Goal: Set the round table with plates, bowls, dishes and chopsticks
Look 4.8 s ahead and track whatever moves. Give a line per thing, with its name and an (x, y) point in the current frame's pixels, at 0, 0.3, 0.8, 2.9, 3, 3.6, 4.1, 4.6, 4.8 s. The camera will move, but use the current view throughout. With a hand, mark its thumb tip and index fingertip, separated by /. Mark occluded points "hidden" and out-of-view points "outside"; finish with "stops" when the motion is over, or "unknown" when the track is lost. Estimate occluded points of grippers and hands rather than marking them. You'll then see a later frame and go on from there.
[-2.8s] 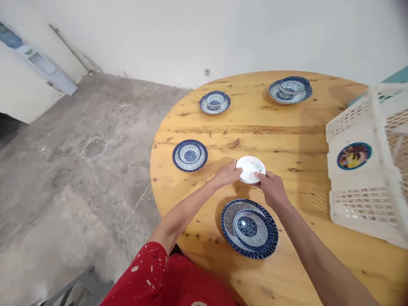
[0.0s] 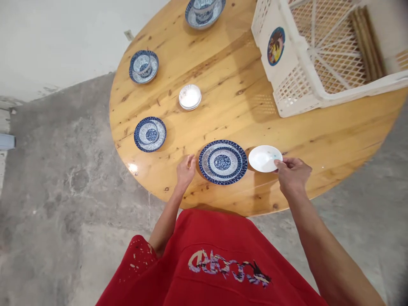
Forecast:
white dish with pink motif: (190, 95) (190, 95) (190, 95) (191, 100) (189, 100) (186, 126) (178, 155) stops
left hand: (193, 160)/(195, 156) (194, 162)/(196, 159) (194, 164)/(196, 161) (187, 108)/(186, 103) (185, 109)/(186, 102) (179, 134)/(178, 128) (172, 161)/(172, 156) stops

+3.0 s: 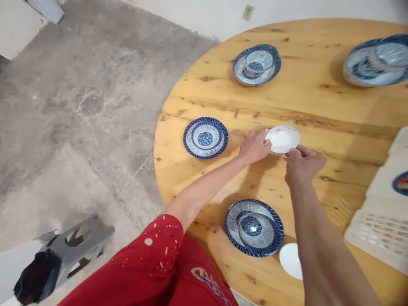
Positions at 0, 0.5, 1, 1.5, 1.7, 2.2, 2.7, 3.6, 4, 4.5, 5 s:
white dish with pink motif: (282, 138) (260, 164) (217, 177) (216, 174) (216, 174) (217, 173) (217, 173) (216, 169) stops
left hand: (268, 142)/(272, 134) (245, 165)/(247, 157) (206, 176)/(209, 170) (204, 172)/(208, 167) (204, 172)/(209, 167) (205, 172)/(209, 168) (206, 171)/(208, 167) (148, 215)/(153, 211) (135, 224)/(140, 221) (112, 195)/(118, 194) (104, 159)/(111, 160)

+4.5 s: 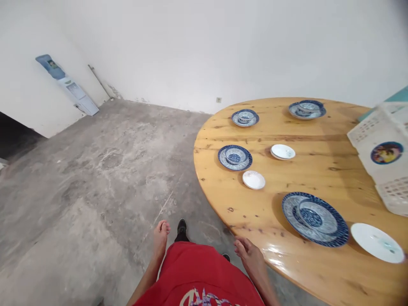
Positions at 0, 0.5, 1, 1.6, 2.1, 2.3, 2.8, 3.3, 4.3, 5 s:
white dish with green motif: (283, 151) (283, 151) (283, 151) (283, 151) (283, 151) (283, 151) (283, 151) (288, 152) (252, 127) (232, 130)
left hand: (166, 220)/(167, 223) (153, 188)/(156, 190) (174, 154)/(176, 156) (178, 135)/(180, 138) (190, 114)/(192, 117) (197, 115)/(199, 118) (221, 119)/(223, 123) (269, 136)/(275, 140) (240, 124)/(252, 126) (237, 114)/(233, 122)
right hand: (236, 240)/(233, 240) (185, 199)/(185, 200) (186, 165)/(186, 169) (193, 139)/(193, 144) (191, 124)/(191, 128) (197, 124)/(198, 130) (250, 139)/(251, 142) (285, 158)/(288, 164) (242, 133)/(242, 139) (229, 131)/(228, 138)

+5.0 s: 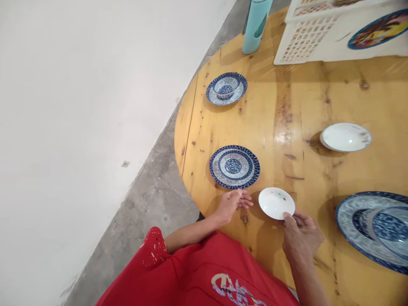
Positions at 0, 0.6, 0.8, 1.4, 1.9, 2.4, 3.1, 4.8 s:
white dish with green motif: (277, 203) (272, 202) (270, 201) (269, 200) (269, 191) (272, 184) (273, 180) (267, 188)
left hand: (241, 188)/(248, 194) (230, 182)/(233, 186) (228, 180)/(231, 183) (227, 179)/(229, 183) (227, 177)/(229, 181) (261, 192)/(260, 183) (266, 193)/(266, 186) (328, 134)/(323, 138)
right hand: (284, 213)/(290, 213) (279, 211)/(284, 211) (277, 211)/(283, 210) (275, 209)/(280, 208) (278, 201)/(281, 200) (282, 193)/(285, 192) (284, 190)/(284, 189) (366, 144)/(359, 144)

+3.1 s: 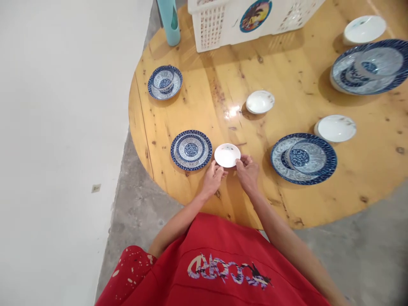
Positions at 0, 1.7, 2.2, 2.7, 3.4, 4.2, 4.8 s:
white dish with green motif: (228, 155) (226, 163) stops
white dish with brownish motif: (260, 102) (258, 102) (249, 103) (184, 111) (177, 112) stops
left hand: (225, 167)/(223, 161) (249, 106)/(247, 109) (238, 110)/(239, 111) (178, 115)/(182, 116) (169, 116)/(173, 118) (171, 114)/(175, 115) (170, 114)/(174, 114)
right hand: (236, 159)/(237, 158) (272, 106)/(269, 108) unknown

